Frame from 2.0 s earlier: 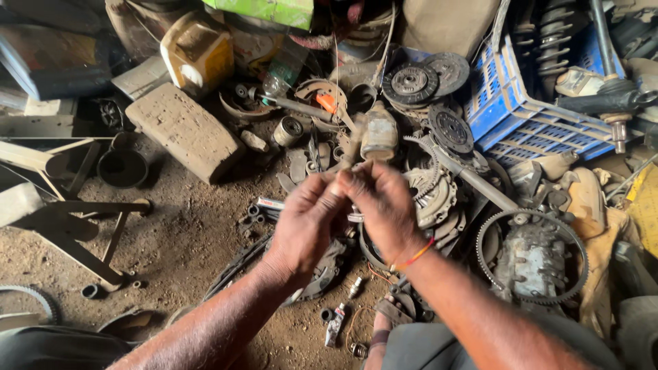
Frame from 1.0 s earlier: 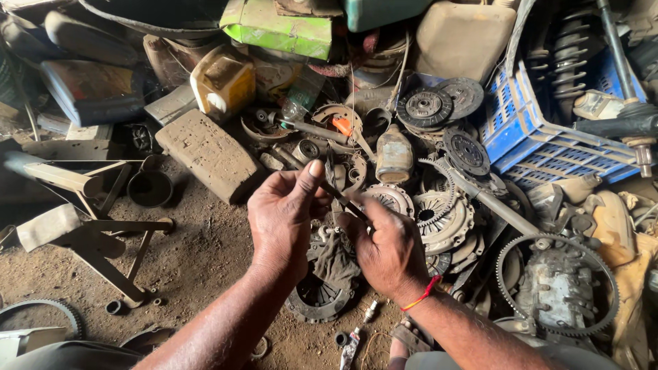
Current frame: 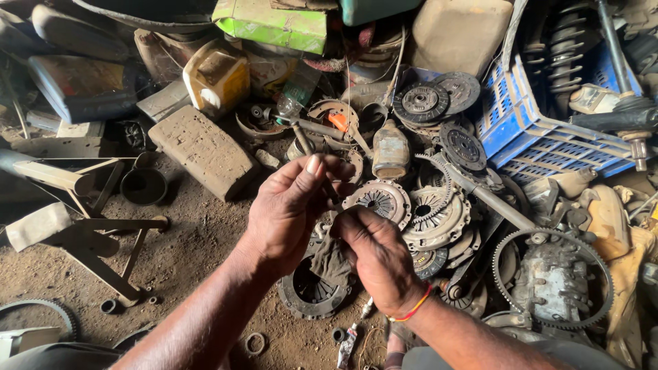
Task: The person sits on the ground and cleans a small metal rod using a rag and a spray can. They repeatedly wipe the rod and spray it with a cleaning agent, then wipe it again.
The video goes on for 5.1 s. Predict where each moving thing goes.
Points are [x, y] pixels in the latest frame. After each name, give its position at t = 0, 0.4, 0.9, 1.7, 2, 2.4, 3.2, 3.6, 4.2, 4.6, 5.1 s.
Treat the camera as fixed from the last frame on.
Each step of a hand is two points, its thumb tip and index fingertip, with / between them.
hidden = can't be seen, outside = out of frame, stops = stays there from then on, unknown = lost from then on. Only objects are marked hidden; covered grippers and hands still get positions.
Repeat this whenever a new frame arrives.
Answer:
thin metal rod with flexible cable end: [335, 200] [329, 207] [347, 199] [340, 199] [335, 206] [343, 207] [357, 201] [360, 210] [362, 206] stops
left hand: [313, 162]/[332, 163] [324, 173]/[315, 181] [329, 163]/[334, 156] [317, 162]/[336, 161] [325, 168]/[320, 177] [328, 160]/[345, 160] [353, 203]/[372, 212] [358, 215]/[367, 238] [357, 213]/[372, 227] [360, 211]/[373, 221] [359, 212]/[366, 228]
right hand: [342, 219]/[332, 227] [331, 225]/[326, 244] [350, 211]/[337, 226] [347, 212]/[330, 219] [340, 217]/[330, 233] [347, 214]/[335, 231] [376, 193]/[350, 182] [369, 203]/[355, 198] [381, 195]/[355, 190] [368, 199]/[364, 190] [368, 195]/[364, 191]

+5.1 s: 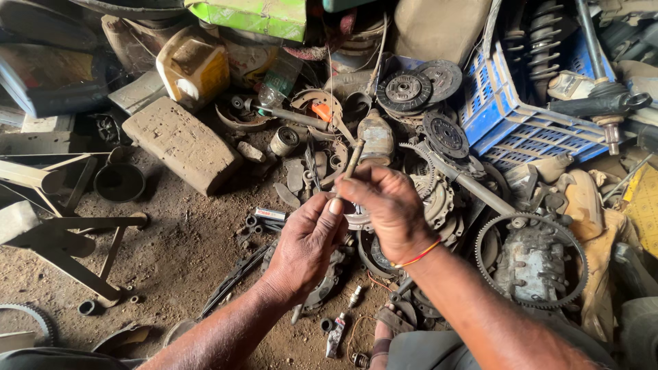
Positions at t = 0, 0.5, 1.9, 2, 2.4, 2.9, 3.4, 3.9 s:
left hand: [339, 203]/[347, 219] [340, 202]/[351, 214] [331, 193]/[351, 203] [336, 194]/[354, 209] [340, 202]/[343, 224] [342, 203]/[347, 226] [339, 199]/[348, 209] [336, 197]/[349, 194]
right hand: [348, 186]/[343, 182] [348, 185]/[344, 182] [345, 181]/[343, 171] [353, 181]/[335, 169] [345, 187]/[346, 186] [345, 187]/[342, 184] [348, 188]/[339, 186] [352, 183]/[336, 179]

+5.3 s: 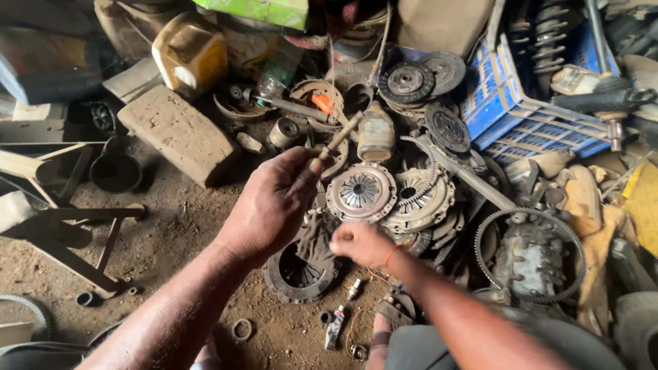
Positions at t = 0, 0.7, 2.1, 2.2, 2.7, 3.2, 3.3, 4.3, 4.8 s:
thin metal rod with flexible cable end: [321, 159] [302, 173] [243, 217] [247, 215] [262, 206] [305, 207] [302, 209] [301, 210] [266, 230]
dirty grey-brown rag: [317, 239] [321, 236] [359, 238] [349, 226] [357, 242] [349, 246] [347, 247] [349, 248] [373, 243]
left hand: [324, 167]/[323, 173] [300, 174]/[299, 191] [334, 229]/[328, 243] [334, 223]/[331, 232] [342, 222]/[331, 211] [360, 289]/[360, 270] [359, 295]/[358, 275] [375, 274]/[371, 249] [331, 232]/[323, 241]
right hand: [333, 248]/[335, 247] [328, 232]/[332, 228] [343, 242]/[349, 223] [348, 240]/[353, 225] [349, 227]/[342, 223] [346, 219]/[343, 218] [343, 220]/[342, 219] [341, 223]/[342, 219] [360, 236]/[364, 231]

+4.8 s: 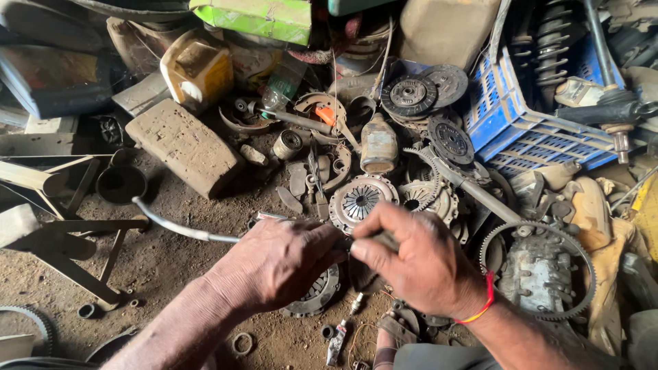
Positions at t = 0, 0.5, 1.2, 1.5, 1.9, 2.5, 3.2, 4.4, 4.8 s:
thin metal rod with flexible cable end: [262, 243] [284, 243] [343, 235] [349, 225] [324, 225] [349, 230] [311, 208] [316, 194] [313, 205]
dirty grey-brown rag: [370, 257] [370, 270] [358, 216] [358, 214] [380, 217] [369, 216] [345, 276] stops
left hand: [328, 246]/[320, 254] [335, 265]/[340, 252] [354, 235]/[357, 250] [351, 235]/[340, 254] [332, 220]/[342, 235] [345, 235]/[353, 260] [308, 204]/[323, 207] [266, 146]/[277, 158] [251, 131]/[276, 146]
right hand: [358, 250]/[362, 245] [361, 244]/[366, 247] [366, 217]/[358, 210] [362, 202]/[360, 212] [383, 190]/[372, 198] [368, 211]/[356, 206] [332, 248]/[319, 241] [341, 219]/[338, 220] [347, 229]/[336, 249]

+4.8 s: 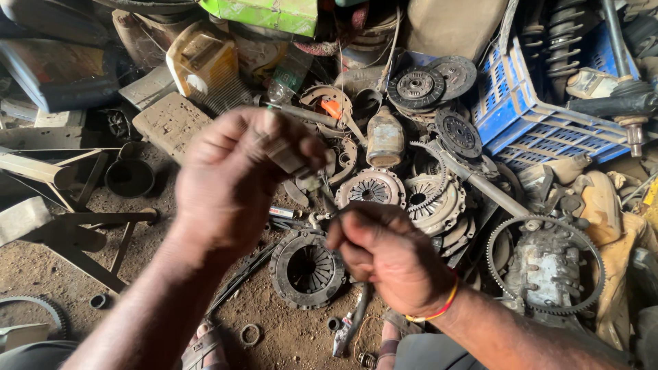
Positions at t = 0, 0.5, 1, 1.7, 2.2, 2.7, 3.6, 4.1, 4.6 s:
thin metal rod with flexible cable end: [324, 195] [320, 193] [238, 230] [297, 199] [329, 190] [321, 200] [297, 179] [291, 175] [283, 187]
left hand: [264, 120]/[288, 135] [313, 172]/[334, 182] [317, 220]/[300, 222] [328, 221]/[330, 204] [298, 181]/[329, 187] [306, 190]/[324, 187] [304, 178]/[314, 179] [300, 175]/[309, 179] [269, 175]/[295, 184]
right hand: [357, 220]/[345, 240] [334, 232]/[315, 240] [425, 170]/[417, 163] [356, 227]/[351, 241] [375, 209]/[362, 240] [362, 223]/[346, 248] [365, 215]/[347, 244] [357, 204]/[355, 233] [346, 216]/[358, 220]

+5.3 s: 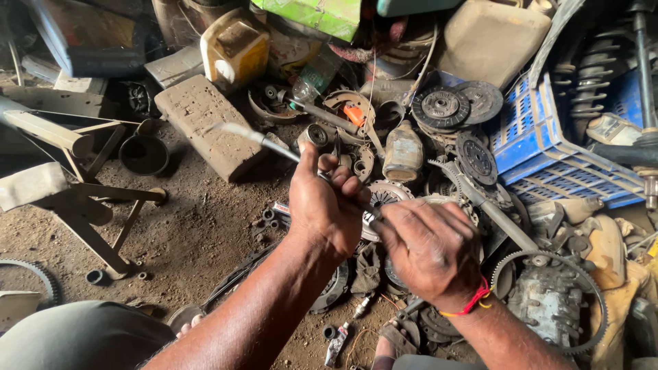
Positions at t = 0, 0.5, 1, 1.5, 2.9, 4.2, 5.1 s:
thin metal rod with flexible cable end: [314, 170] [314, 172] [317, 173] [326, 152] [318, 165] [387, 208] [363, 184]
left hand: [297, 142]/[326, 165] [300, 154]/[325, 169] [289, 146]/[320, 164] [308, 125]/[334, 161] [298, 148]/[328, 168] [399, 203]/[407, 196] [362, 190]/[369, 173]
right hand: [377, 221]/[387, 212] [383, 224]/[391, 221] [389, 223]/[388, 217] [394, 216]/[374, 229] [382, 231]/[390, 222] [426, 198]/[413, 182] [360, 273]/[366, 268]

